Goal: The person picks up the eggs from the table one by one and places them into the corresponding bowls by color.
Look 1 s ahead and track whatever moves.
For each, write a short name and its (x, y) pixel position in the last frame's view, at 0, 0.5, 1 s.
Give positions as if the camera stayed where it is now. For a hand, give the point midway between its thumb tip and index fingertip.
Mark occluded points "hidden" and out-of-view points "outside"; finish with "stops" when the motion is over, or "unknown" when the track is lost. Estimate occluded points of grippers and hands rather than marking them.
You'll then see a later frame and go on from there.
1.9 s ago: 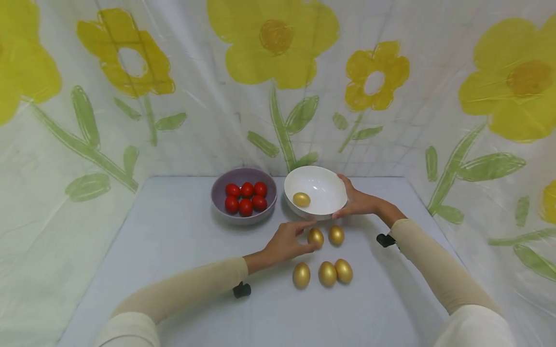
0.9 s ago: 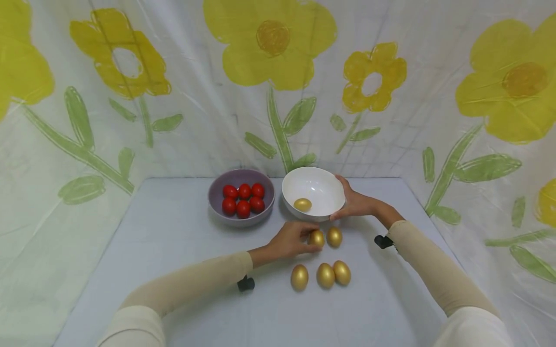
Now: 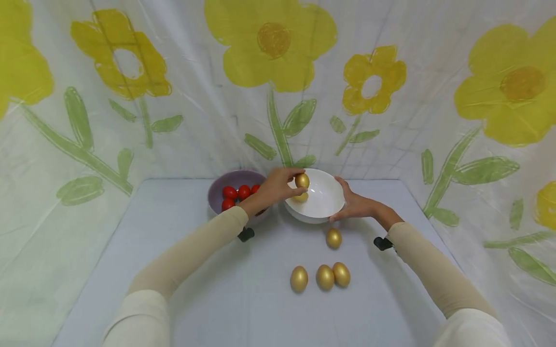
golden egg: (301, 180) (293, 184) (297, 191)
left hand: (303, 182) (294, 186) (295, 194)

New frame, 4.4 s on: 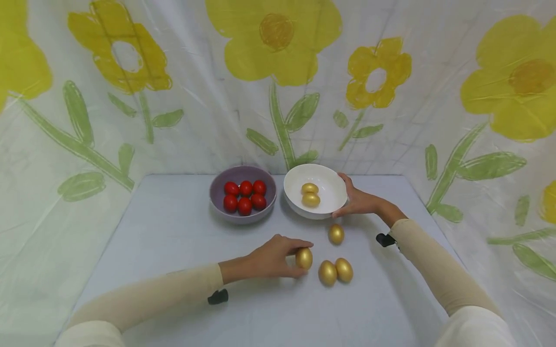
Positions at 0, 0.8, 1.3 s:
golden egg: (303, 258) (300, 185) (302, 189)
left hand: (306, 260) (302, 187) (297, 191)

